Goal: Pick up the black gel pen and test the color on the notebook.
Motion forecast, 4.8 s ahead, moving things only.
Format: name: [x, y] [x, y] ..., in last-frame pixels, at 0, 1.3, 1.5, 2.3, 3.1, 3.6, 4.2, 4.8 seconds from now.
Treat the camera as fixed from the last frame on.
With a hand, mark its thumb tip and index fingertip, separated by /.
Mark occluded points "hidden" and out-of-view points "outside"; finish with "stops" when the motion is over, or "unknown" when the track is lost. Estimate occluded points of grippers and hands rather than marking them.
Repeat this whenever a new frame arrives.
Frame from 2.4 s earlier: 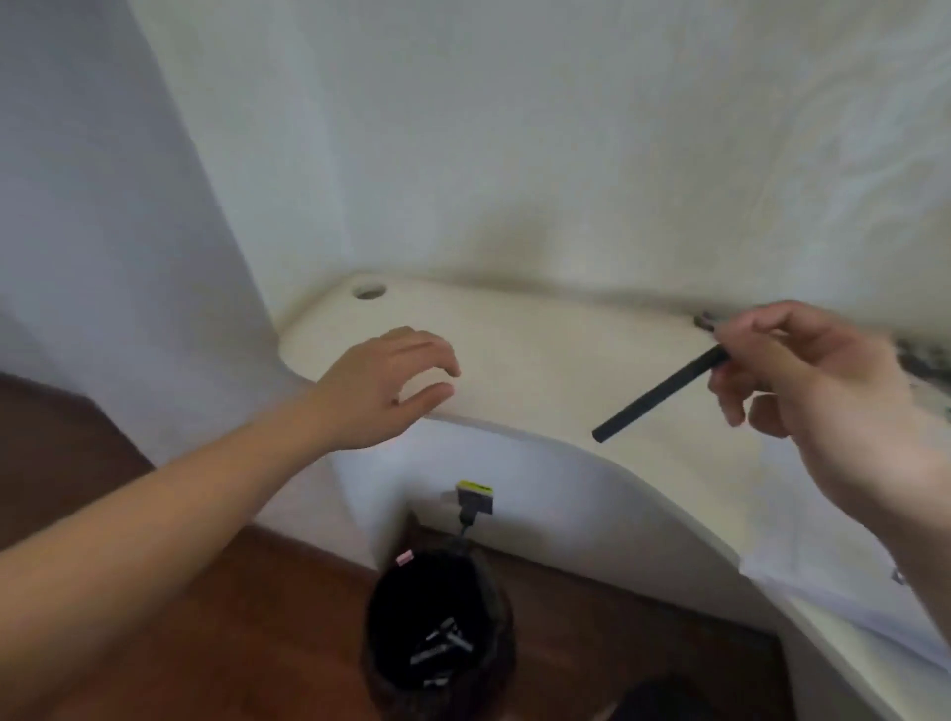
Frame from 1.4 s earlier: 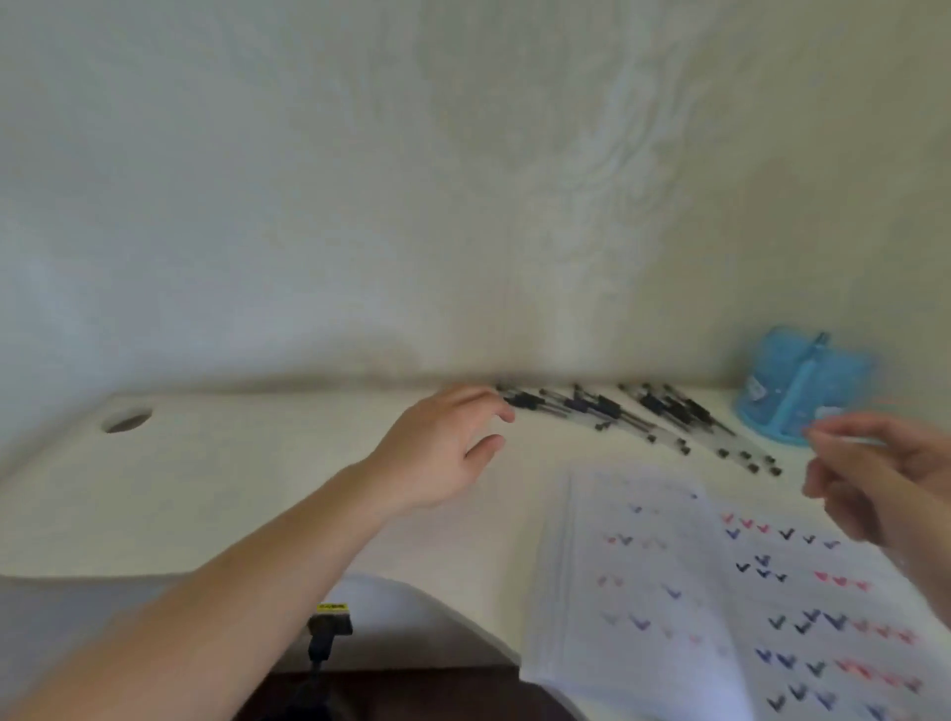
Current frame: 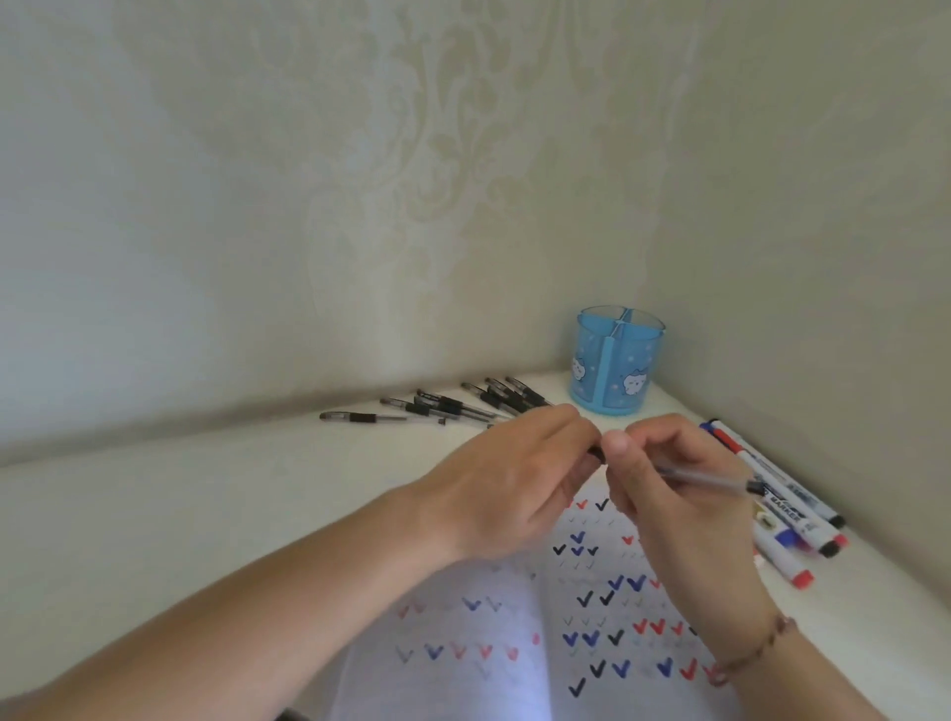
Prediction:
black gel pen with clear barrel: [669, 471] [716, 631] [718, 634] [689, 593] [659, 580] [608, 539] [674, 500] [738, 505]
black gel pen with clear barrel: [382, 418] [382, 418] [382, 418] [382, 418] [382, 418] [382, 418] [382, 418] [403, 414]
left hand: [591, 454]/[578, 461] [533, 484]/[542, 453] [533, 489]/[540, 470] [572, 540]/[577, 507] [589, 578]/[600, 542] [563, 522]/[572, 487] [517, 444]/[517, 407] [396, 412]/[407, 412]
right hand: [623, 438]/[614, 454] [596, 622]/[664, 668] [610, 636]/[667, 667] [659, 579]/[656, 561] [629, 581]/[620, 564] [643, 563]/[638, 556] [698, 532]/[696, 528] [757, 518]/[747, 532]

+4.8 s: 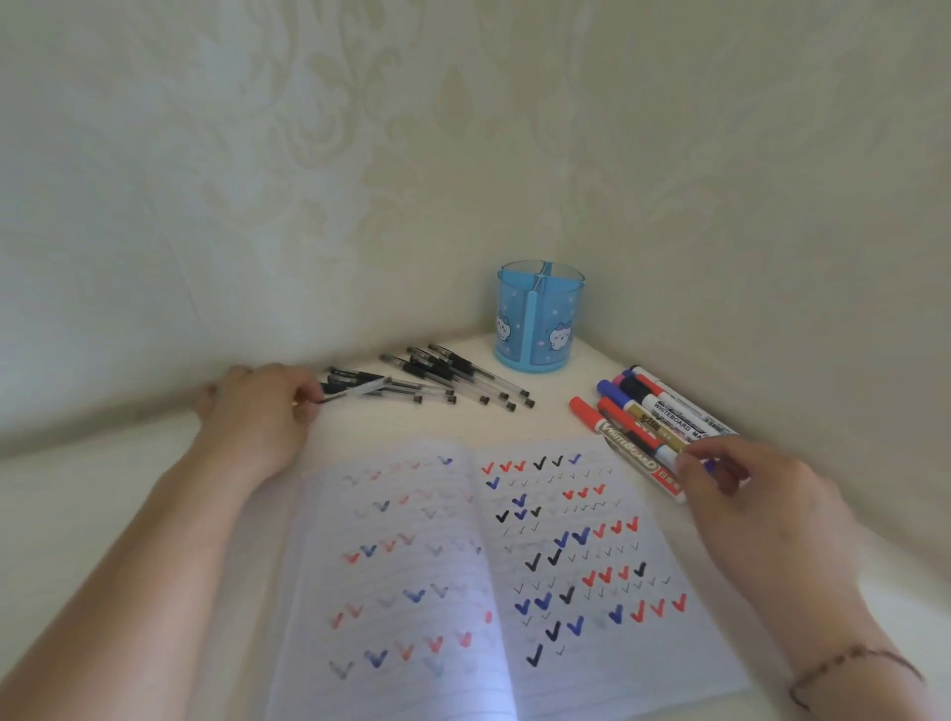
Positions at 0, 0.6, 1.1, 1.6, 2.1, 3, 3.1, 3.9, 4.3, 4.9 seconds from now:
black gel pen with clear barrel: [672, 446] [662, 478] hidden hidden hidden hidden hidden hidden hidden hidden
black gel pen with clear barrel: [318, 397] [609, 520] [689, 546] [694, 573] [689, 573] [645, 536] [625, 529] [577, 503] [683, 448] [669, 456]
black gel pen with clear barrel: [359, 408] [359, 408] [359, 408] [359, 408] [359, 408] [359, 408] [359, 408] [359, 408] [353, 390] [470, 400]
left hand: [310, 396]/[323, 395] [534, 497]/[530, 508] [506, 478]/[517, 485] [517, 513]/[510, 475] [516, 508]/[516, 471] [528, 502]/[535, 476] [534, 505]/[541, 483] [517, 485]/[522, 448] [352, 394]/[356, 366] [457, 397]/[487, 388]
right hand: [688, 456]/[681, 470] [514, 518]/[553, 513] [583, 535]/[580, 529] [581, 576]/[656, 608] [586, 589]/[645, 609] [600, 546]/[600, 527] [601, 541]/[588, 518] [590, 525]/[587, 496] [684, 461]/[694, 474] [606, 500]/[626, 482]

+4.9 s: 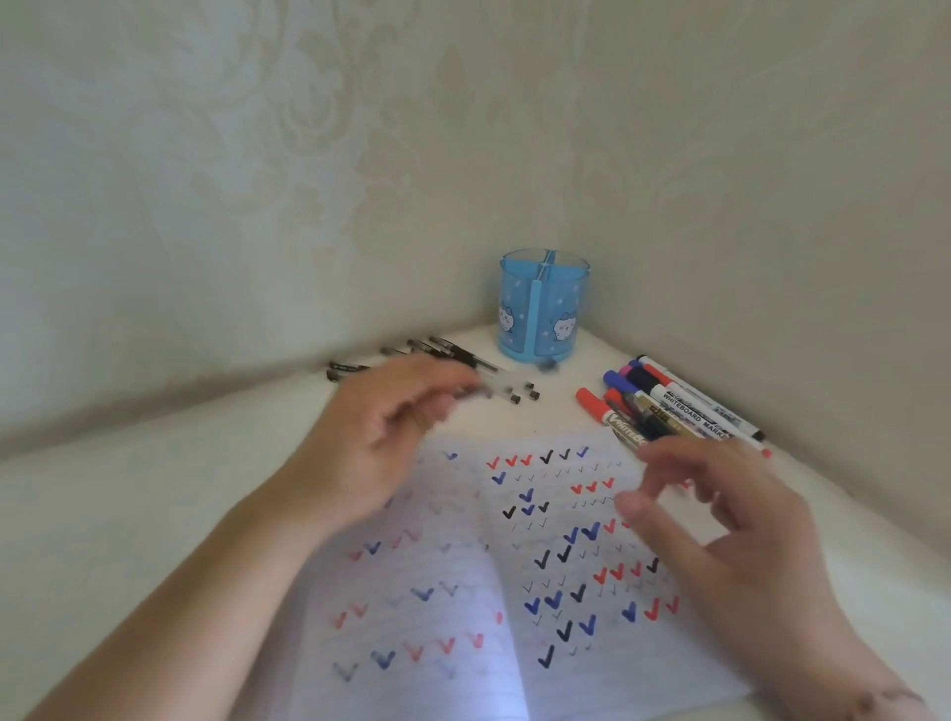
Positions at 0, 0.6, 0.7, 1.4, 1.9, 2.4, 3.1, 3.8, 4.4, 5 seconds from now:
black gel pen with clear barrel: [475, 389] [576, 551] [579, 553] [649, 548] [720, 555] [713, 559] [679, 540] [638, 539] [595, 488] [680, 440]
left hand: [459, 387]/[491, 376] [554, 533]/[543, 534] [557, 537]/[551, 538] [444, 455]/[529, 413] [506, 471]/[534, 417] [495, 458]/[536, 427] [532, 498]/[534, 465] [545, 516]/[566, 487] [535, 472]/[542, 429] [369, 393]/[375, 373]
right hand: [618, 492]/[638, 473] [599, 535]/[658, 592] [605, 542]/[654, 594] [661, 527]/[600, 540] [609, 549]/[691, 588] [615, 564]/[689, 590] [670, 533]/[645, 514] [621, 549]/[602, 541] [625, 499]/[627, 481] [691, 462]/[693, 455]

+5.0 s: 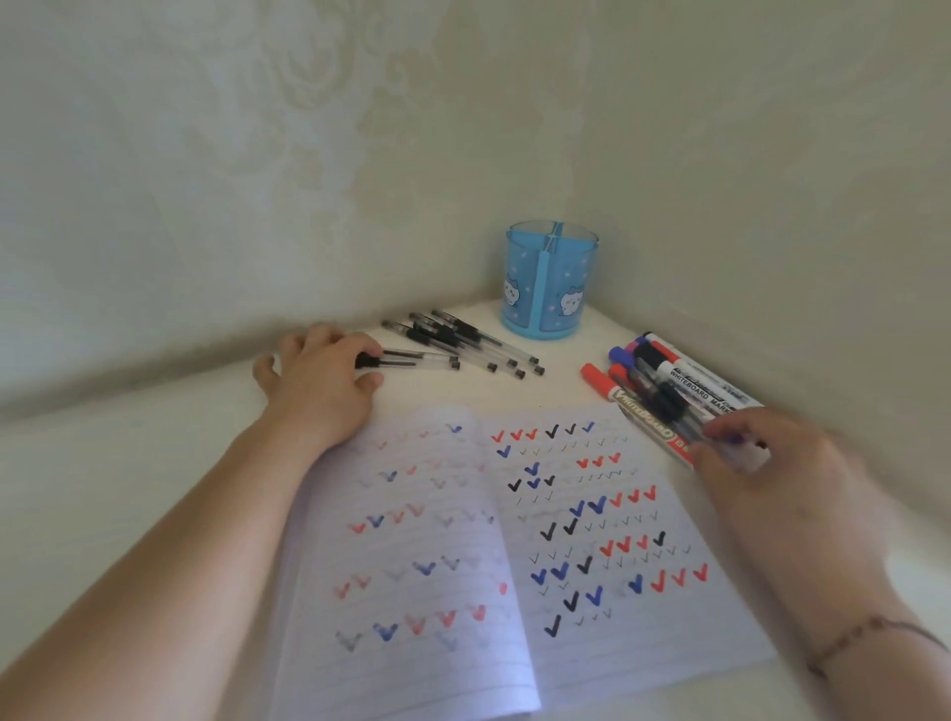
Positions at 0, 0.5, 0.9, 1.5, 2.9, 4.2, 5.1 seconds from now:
black gel pen with clear barrel: [379, 352] [497, 309] [665, 550] [751, 525] [756, 499] [619, 433] [700, 408]
left hand: [374, 367]/[379, 347] [458, 322]/[468, 325] [589, 518]/[587, 521] [477, 413]/[525, 407] [558, 483]/[574, 431] [535, 441]/[542, 394] [363, 350]/[374, 346]
right hand: [702, 440]/[704, 433] [666, 454]/[684, 407] [628, 519]/[609, 516] [623, 523]/[669, 548] [693, 478]/[684, 499] [675, 451]/[682, 435] [736, 438]/[736, 429]

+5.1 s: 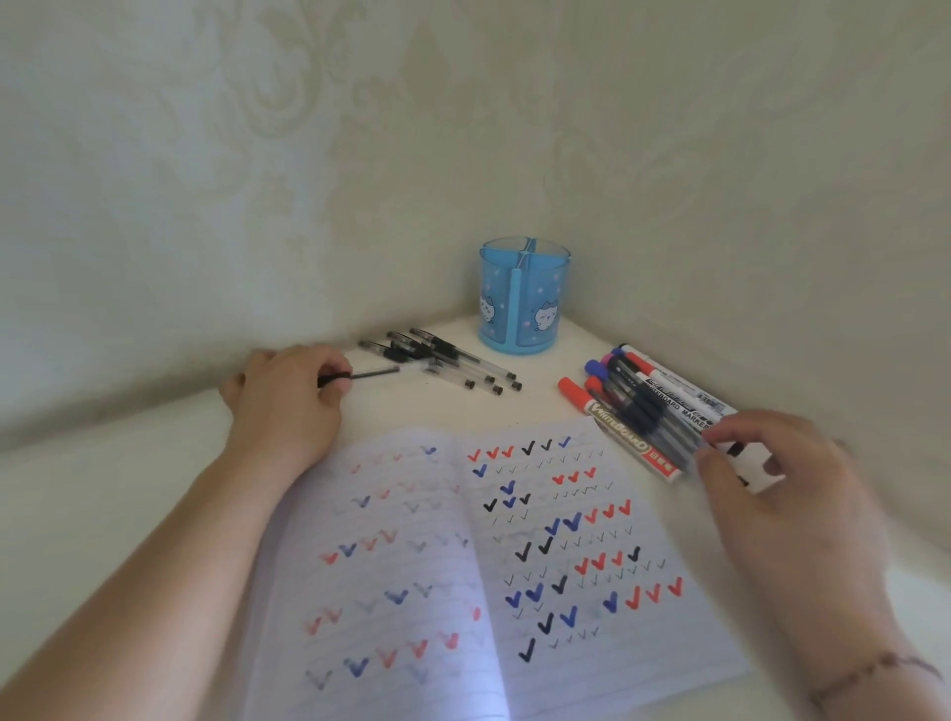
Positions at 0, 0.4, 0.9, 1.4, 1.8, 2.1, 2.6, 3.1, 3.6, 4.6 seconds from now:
black gel pen with clear barrel: [354, 376] [556, 490] [570, 522] [713, 531] [711, 544] [709, 542] [727, 529] [654, 522] [613, 523] [682, 411]
left hand: [337, 373]/[348, 369] [524, 494]/[524, 479] [542, 512]/[539, 509] [469, 439]/[517, 417] [497, 482]/[523, 438] [500, 488]/[524, 442] [506, 500]/[519, 465] [515, 494]/[527, 465] [527, 500]/[536, 463] [424, 404]/[429, 393]
right hand: [704, 450]/[704, 441] [611, 515]/[607, 487] [599, 538]/[578, 497] [716, 418]/[659, 533] [593, 550]/[674, 579] [614, 566]/[679, 581] [591, 515]/[658, 547] [654, 520]/[638, 508] [612, 529]/[587, 501] [711, 402]/[704, 403]

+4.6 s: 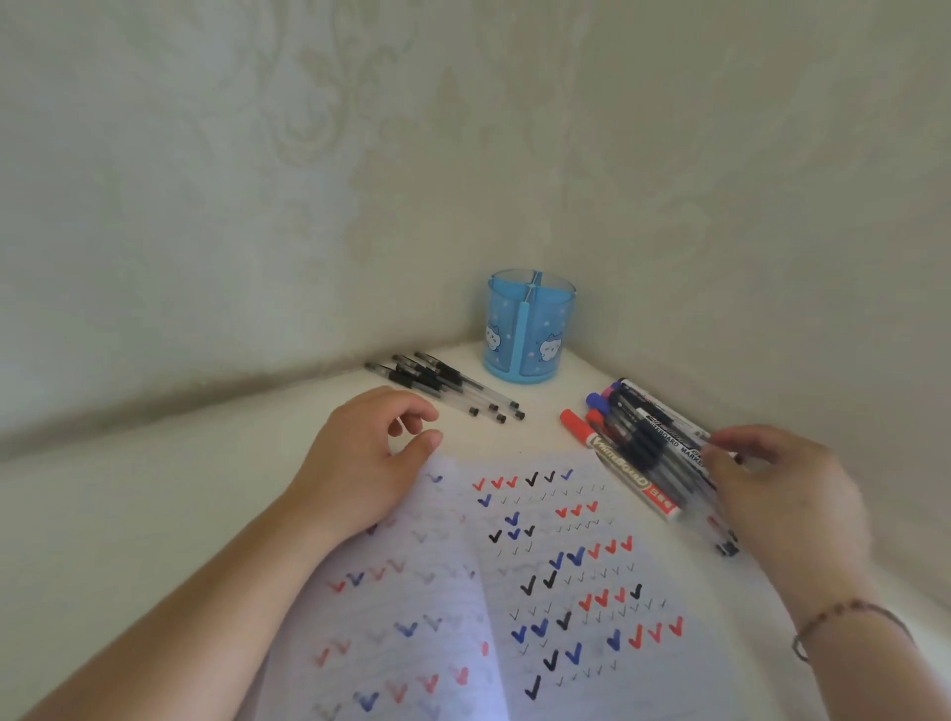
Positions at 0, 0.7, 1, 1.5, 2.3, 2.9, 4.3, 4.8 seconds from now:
black gel pen with clear barrel: [421, 388] [421, 388] [432, 397] [430, 398] [567, 500] [674, 539] [727, 588] [667, 565]
left hand: [434, 431]/[439, 420] [431, 428]/[432, 420] [419, 426]/[423, 397] [430, 448]/[429, 403] [507, 497]/[506, 511] [475, 489]/[503, 501] [512, 491]/[519, 467] [537, 508]/[552, 481]
right hand: [712, 443]/[705, 443] [458, 402]/[477, 405] [471, 398]/[484, 395] [463, 403]/[481, 402] [527, 527]/[539, 509] [608, 564]/[609, 558] [703, 629]/[661, 577] [697, 615]/[674, 576]

